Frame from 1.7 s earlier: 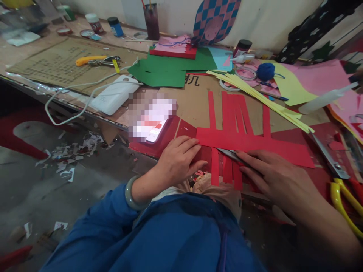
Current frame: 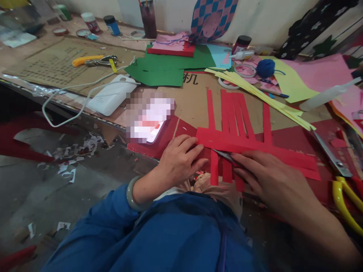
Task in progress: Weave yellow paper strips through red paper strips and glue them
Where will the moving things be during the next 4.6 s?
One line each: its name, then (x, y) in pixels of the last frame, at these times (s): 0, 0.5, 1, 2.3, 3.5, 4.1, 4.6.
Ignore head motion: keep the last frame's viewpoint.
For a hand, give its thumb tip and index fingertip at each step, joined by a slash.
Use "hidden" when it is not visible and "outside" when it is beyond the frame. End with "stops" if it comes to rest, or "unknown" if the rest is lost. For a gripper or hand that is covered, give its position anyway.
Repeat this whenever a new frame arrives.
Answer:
craft knife with long silver blade: (231, 158) (230, 159) (231, 150) (236, 162) (239, 160) (235, 159) (234, 160)
wide red paper piece: (256, 147) (258, 150) (264, 147) (267, 150) (253, 124) stops
red paper strip: hidden hidden hidden hidden (275, 139) (268, 137) (266, 136)
left hand: (207, 159)/(203, 147) (207, 159)/(203, 147) (214, 160)/(208, 150) (207, 143)/(204, 141) (217, 141)/(208, 142) stops
right hand: (242, 167)/(236, 158) (240, 167)/(231, 157) (244, 162)/(238, 153) (247, 171)/(237, 161) (250, 170)/(237, 160) (248, 168)/(235, 158) (250, 167)/(235, 158)

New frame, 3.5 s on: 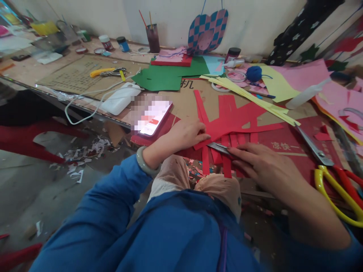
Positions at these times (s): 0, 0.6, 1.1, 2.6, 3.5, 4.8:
craft knife with long silver blade: (227, 151) (224, 150) (223, 150) (220, 155) hidden hidden
wide red paper piece: (238, 119) (238, 122) (238, 122) (237, 122) (233, 123) (228, 125)
red paper strip: (255, 130) (251, 130) (250, 128) (249, 128) (244, 130) hidden
left hand: (207, 135)/(200, 136) (207, 137)/(201, 136) (208, 137)/(202, 136) (207, 137)/(202, 136) (205, 131)/(202, 132) (213, 141)/(204, 138)
right hand: (236, 158)/(226, 151) (234, 157)/(225, 150) (235, 155)/(224, 150) (236, 158)/(222, 155) (333, 140)/(328, 137) (236, 121)/(232, 116)

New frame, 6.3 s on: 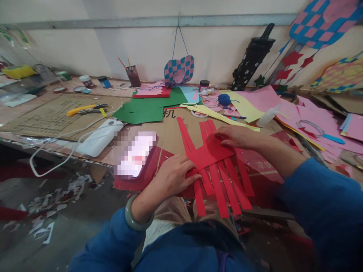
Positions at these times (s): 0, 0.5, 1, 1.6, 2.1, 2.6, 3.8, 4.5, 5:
wide red paper piece: (211, 151) (210, 152) (209, 152) (210, 151) (197, 116) (200, 103) (155, 88) (151, 102) (151, 102)
red paper strip: hidden hidden hidden hidden (218, 129) (199, 119) hidden (206, 124) (216, 116)
left hand: (202, 175)/(194, 170) (201, 174)/(194, 170) (201, 175)/(195, 170) (201, 174)/(194, 170) (202, 175)/(194, 170) (202, 174)/(196, 167) (198, 179)/(194, 176) (203, 177)/(199, 169) (197, 166)/(196, 162)
right hand: (221, 142)/(214, 140) (216, 142)/(212, 143) (215, 144)/(212, 145) (214, 143)/(215, 145) (216, 114)/(214, 115) (216, 104)/(217, 105) (149, 84)/(153, 83) (207, 117)/(205, 114) (234, 124)/(227, 122)

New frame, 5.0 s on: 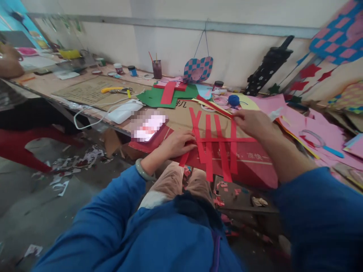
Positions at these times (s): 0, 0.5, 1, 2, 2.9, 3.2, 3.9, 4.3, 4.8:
red paper strip: (221, 110) (266, 128) (257, 126) (239, 123) stops
red paper strip: (227, 140) (227, 140) (227, 140) (219, 140) (220, 140) (227, 128) (278, 104) (242, 136) (240, 127)
left hand: (196, 146)/(196, 143) (196, 147)/(196, 143) (194, 149)/(193, 145) (198, 149)/(196, 142) (200, 162)/(200, 151) (199, 163)/(199, 151) (199, 161)/(199, 151) stops
right hand: (235, 118)/(231, 117) (268, 121)/(266, 116) unknown

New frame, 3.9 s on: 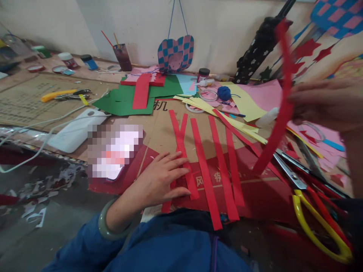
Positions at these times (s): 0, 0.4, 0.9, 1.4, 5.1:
yellow-handled scissors: (299, 186) (299, 186) (299, 186) (299, 186) (300, 244)
red paper strip: (285, 102) (244, 155) (249, 157) stops
folded red paper strip: (223, 168) (223, 168) (219, 153) (220, 163) (230, 195)
red paper strip: (205, 172) (205, 172) (206, 166) (211, 183) (211, 183)
left hand: (191, 195)/(189, 173) (190, 194)/(188, 173) (190, 192)/(189, 172) (194, 202)/(195, 179) (237, 195)/(226, 191)
right hand: (280, 94)/(261, 112) (224, 140)/(225, 135) (203, 221)/(199, 185) (218, 180)/(215, 163) (264, 249)/(259, 219)

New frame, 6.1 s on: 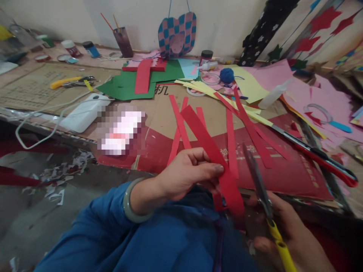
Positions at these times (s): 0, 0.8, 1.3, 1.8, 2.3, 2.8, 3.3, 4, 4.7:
yellow-handled scissors: (267, 208) (246, 206) (246, 205) (243, 203) (243, 202) (245, 202) (243, 201) (241, 203) (240, 205)
folded red paper strip: (218, 160) (204, 157) (204, 157) (199, 156) (198, 155) (194, 153) stops
left hand: (234, 167)/(220, 166) (222, 169)/(214, 169) (217, 169)/(212, 168) (210, 160)/(207, 159) (214, 161)/(209, 163) (211, 159)/(206, 164) (208, 161)/(203, 161) (207, 162)/(202, 163) (206, 161)/(200, 161)
right hand: (246, 230)/(246, 191) (233, 222)/(234, 190) (234, 220)/(232, 194) (232, 217)/(232, 192) (232, 218)/(233, 190) (234, 219)/(238, 190) (231, 218)/(237, 191) (230, 221)/(235, 193) (227, 221)/(230, 195)

